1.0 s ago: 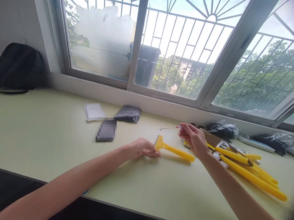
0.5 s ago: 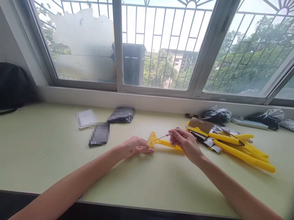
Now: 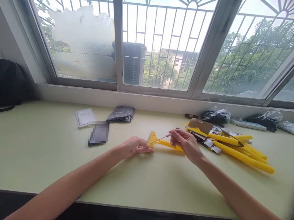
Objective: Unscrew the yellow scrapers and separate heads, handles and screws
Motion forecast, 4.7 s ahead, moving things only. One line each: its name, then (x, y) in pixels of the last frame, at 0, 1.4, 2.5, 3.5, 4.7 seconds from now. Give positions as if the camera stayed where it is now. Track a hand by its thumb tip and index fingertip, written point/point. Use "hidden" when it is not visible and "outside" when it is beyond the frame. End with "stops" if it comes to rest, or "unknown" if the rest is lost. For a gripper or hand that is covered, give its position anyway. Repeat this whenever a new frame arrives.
yellow scraper: (163, 143) (162, 143) (155, 141) (155, 141) (163, 144)
small red and clear screwdriver: (168, 135) (168, 136) (162, 146) (164, 144) (162, 152)
right hand: (174, 132)/(171, 135) (173, 131)/(171, 134) (156, 146)/(154, 149) (157, 143)/(159, 146) (156, 150)/(155, 152)

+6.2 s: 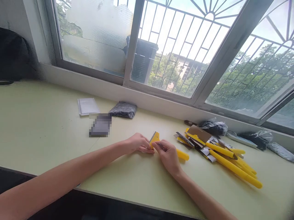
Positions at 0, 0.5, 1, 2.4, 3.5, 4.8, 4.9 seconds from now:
small red and clear screwdriver: (162, 147) (162, 146) (163, 143) (167, 147) (170, 144) (167, 143) (166, 144)
right hand: (153, 143)/(152, 147) (153, 143)/(154, 147) (157, 139)/(157, 145) (159, 145)/(162, 150) (168, 142)/(164, 149) (166, 144)/(160, 144) (163, 145)/(165, 147)

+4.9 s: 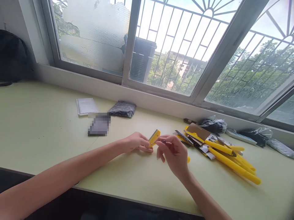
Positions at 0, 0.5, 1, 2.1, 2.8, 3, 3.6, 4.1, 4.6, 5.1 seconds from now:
yellow scraper: (156, 137) (156, 138) (155, 138) (156, 138) (154, 137) (155, 137) (161, 141) (163, 137) (158, 131) (156, 129)
small red and clear screwdriver: (163, 142) (163, 143) (162, 143) (163, 144) (161, 144) (162, 146) (162, 150) (162, 147) (159, 146) (158, 144)
left hand: (152, 148)/(149, 148) (152, 148)/(149, 148) (152, 148)/(150, 148) (152, 147)/(149, 148) (152, 148)/(148, 146) (152, 147)/(148, 146) (152, 148)/(147, 144) (154, 142)/(145, 140) (152, 137)/(145, 138) (149, 135)/(144, 137)
right hand: (160, 143)/(162, 145) (161, 144)/(165, 146) (161, 145)/(164, 143) (161, 145)/(168, 147) (163, 145)/(156, 145) (160, 147)/(158, 147) (158, 148)/(164, 157) (159, 148)/(172, 156) (158, 145)/(166, 157) (159, 138)/(169, 156)

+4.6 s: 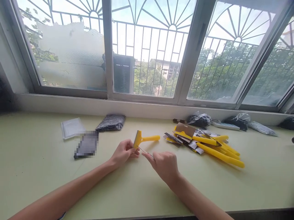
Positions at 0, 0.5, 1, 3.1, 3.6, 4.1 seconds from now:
yellow scraper: (145, 139) (144, 137) (145, 130) (143, 135) (152, 139) (153, 142)
small red and clear screwdriver: (148, 154) (148, 152) (150, 148) (163, 140) (148, 150) (165, 144)
printed cardboard scraper sleeve: hidden hidden hidden (155, 140) (142, 144) (145, 141)
left hand: (140, 147)/(134, 149) (137, 145)/(133, 148) (138, 140)/(135, 143) (137, 137)/(132, 147) (146, 144)/(144, 155) (137, 138)/(134, 143)
right hand: (146, 153)/(157, 163) (147, 146)/(160, 161) (151, 141)/(159, 157) (162, 135)/(158, 136) (144, 146)/(141, 140) (163, 138)/(160, 135)

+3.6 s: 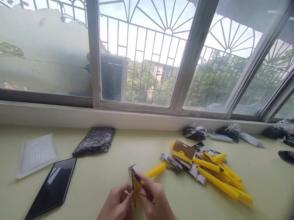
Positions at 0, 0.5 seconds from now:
small red and clear screwdriver: (142, 193) (162, 176)
printed cardboard scraper sleeve: (135, 179) (138, 174)
left hand: (140, 190)/(137, 203) (127, 173)/(123, 177)
right hand: (137, 190)/(134, 174) (160, 167)/(156, 162)

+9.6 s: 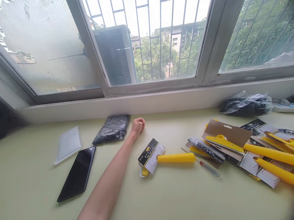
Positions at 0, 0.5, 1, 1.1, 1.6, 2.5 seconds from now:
black smartphone: (79, 173) (79, 173) (79, 173) (79, 173) (79, 173) (79, 166)

